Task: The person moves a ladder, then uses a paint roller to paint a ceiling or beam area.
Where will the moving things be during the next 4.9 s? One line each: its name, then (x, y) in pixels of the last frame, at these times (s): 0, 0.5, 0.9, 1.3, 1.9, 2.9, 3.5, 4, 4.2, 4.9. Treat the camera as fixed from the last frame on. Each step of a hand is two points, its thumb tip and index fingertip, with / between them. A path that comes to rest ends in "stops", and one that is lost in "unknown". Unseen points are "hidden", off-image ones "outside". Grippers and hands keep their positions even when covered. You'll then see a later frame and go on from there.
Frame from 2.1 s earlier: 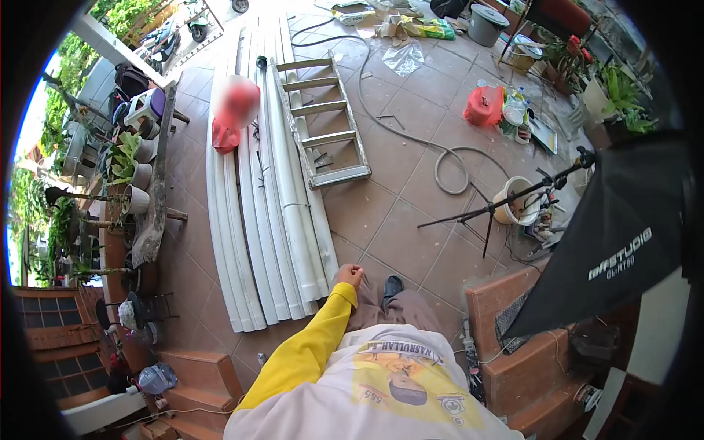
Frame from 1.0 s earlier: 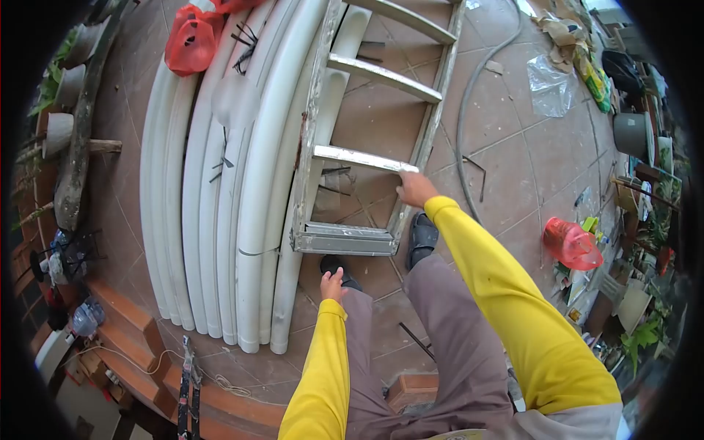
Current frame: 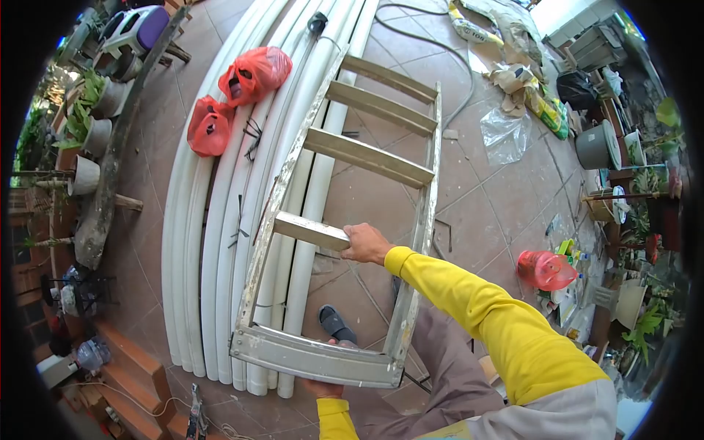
silver aluminium stepladder: (347, 203) (320, 166) outside outside outside hidden hidden hidden hidden hidden
right hand: (344, 253)/(349, 239) (432, 102)/(414, 81) unknown

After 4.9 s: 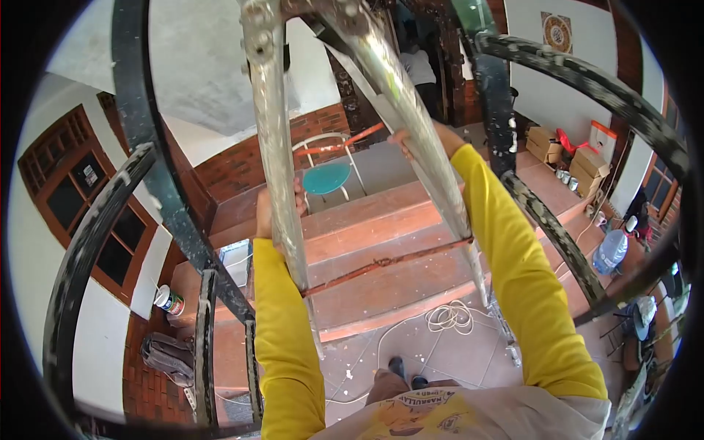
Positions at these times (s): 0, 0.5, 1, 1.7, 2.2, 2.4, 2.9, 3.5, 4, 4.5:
silver aluminium stepladder: (357, 154) (352, 124) (354, 63) (387, 36) (414, 28) (413, 33) (397, 43) (384, 51) stops
left hand: (284, 181)/(295, 183) (283, 101)/(289, 102) (310, 27)/(312, 28) (356, 13)/(361, 13) (388, 17)/(391, 19) (395, 24)/(395, 26) (380, 38)/(380, 41) (370, 55)/(369, 57) stops
right hand: (400, 138)/(399, 141) (371, 74)/(373, 74) (379, 28)/(384, 33) (410, 14)/(415, 17) (435, 12)/(437, 14) (431, 15)/(432, 16) (413, 31)/(416, 33) (399, 46)/(405, 47) (401, 51)/(406, 52) (395, 55)/(402, 58)

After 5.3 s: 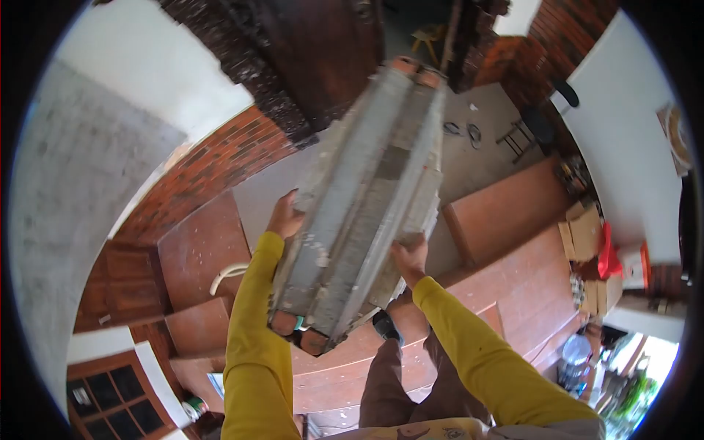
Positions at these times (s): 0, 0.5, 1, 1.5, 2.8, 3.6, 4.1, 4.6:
silver aluminium stepladder: (357, 209) (376, 184) (364, 181) (353, 172) (369, 175) (338, 161) (323, 142) (300, 108)
left hand: (303, 206)/(301, 191) (276, 201)/(263, 198) (286, 191)/(295, 187) (274, 180)/(286, 175) (241, 151)/(255, 145) (215, 116)/(226, 111) (221, 111)/(232, 108) (220, 86)/(226, 86)
right hand: (392, 241)/(407, 234) (400, 222)/(405, 221) (392, 212)/(395, 211) (384, 198)/(394, 197) (409, 93)/(411, 80) (388, 84)/(393, 72) (386, 82)/(393, 72) (367, 67)/(374, 58)

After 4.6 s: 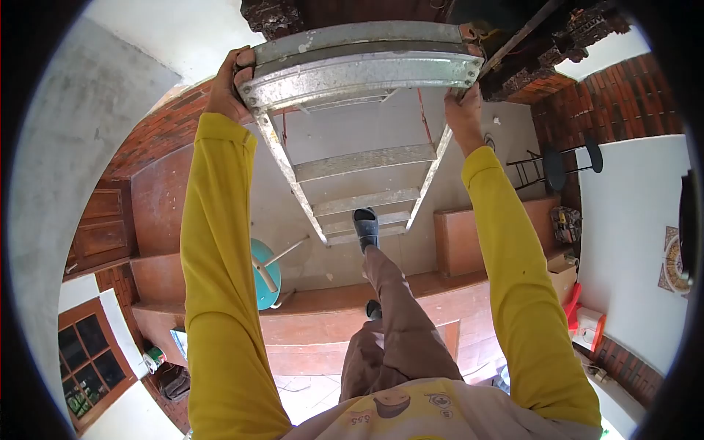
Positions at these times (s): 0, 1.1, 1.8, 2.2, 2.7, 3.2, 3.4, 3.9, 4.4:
silver aluminium stepladder: (357, 126) (365, 131) (357, 129) (352, 122) (347, 126) (334, 122) (332, 122) (334, 136) (334, 136)
left hand: (244, 50)/(253, 53) (219, 58)/(244, 48) (228, 61)/(244, 56) (237, 116)/(247, 108) (274, 137)/(258, 134) (264, 137)/(247, 136) (261, 139)/(248, 139) (321, 214)/(290, 199) unknown
right hand: (450, 90)/(461, 81) (448, 92)/(463, 80) (447, 90)/(470, 75) (445, 88)/(462, 73) (445, 87)/(459, 79) (431, 90)/(450, 73) (423, 91)/(447, 73) (424, 146)/(455, 115) unknown

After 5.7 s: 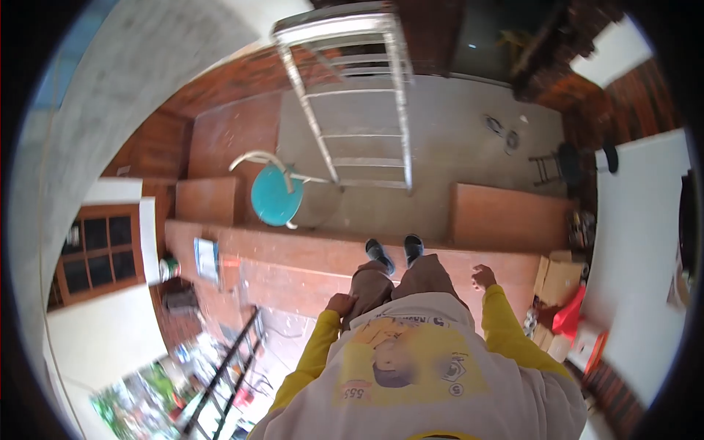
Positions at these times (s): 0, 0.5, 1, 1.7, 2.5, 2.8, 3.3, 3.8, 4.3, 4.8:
paint roller with orange handle: (221, 260) (221, 260) (221, 260) (221, 260) (221, 260) (221, 263) (217, 270) (224, 273) (198, 264) (192, 265)
left hand: (357, 299)/(349, 305) (331, 301)/(330, 303) (294, 316)/(292, 318) (287, 320)/(292, 320) (250, 290)/(255, 289) (248, 289)/(254, 288) (248, 293)/(255, 292) (257, 289)/(265, 287) (266, 286)/(270, 280) (234, 284)/(238, 283)
right hand: (471, 277)/(471, 269) (451, 256)/(449, 249) (390, 247)/(389, 244) (266, 239)/(264, 233) (229, 266)/(228, 259) (228, 266)/(229, 261) (229, 271)/(232, 260) (233, 284)/(237, 279) (207, 268)/(208, 265) (204, 265)/(206, 263)

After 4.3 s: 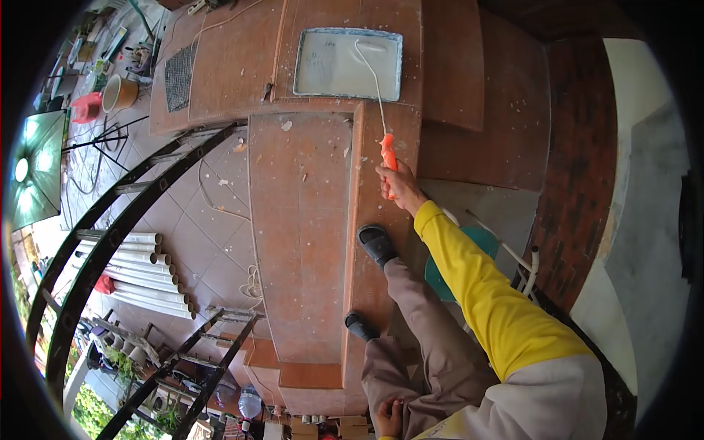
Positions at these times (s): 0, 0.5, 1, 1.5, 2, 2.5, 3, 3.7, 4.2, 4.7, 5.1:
paint roller with orange handle: (382, 115) (396, 124) (408, 144) (413, 139) (411, 138) (400, 121) (405, 121) (417, 139) (408, 136) (388, 106) (406, 129)
left hand: (390, 408)/(393, 397) (397, 393)/(395, 389) (405, 359)/(396, 343) (393, 214)/(394, 212) (421, 202)/(417, 201) (412, 243)/(400, 240) (419, 244)/(410, 241) (412, 191)/(413, 195) (418, 203)/(416, 202) (395, 224)/(392, 221) (411, 214)/(413, 212)
right hand: (376, 169)/(383, 170) (404, 199)/(406, 198) (415, 205)/(416, 210) (429, 214)/(427, 214) (423, 206)/(420, 205) (403, 175)/(404, 172) (413, 175)/(416, 172) (434, 222)/(444, 211) (430, 206)/(434, 195) (409, 157)/(411, 153) (424, 205)/(427, 198)

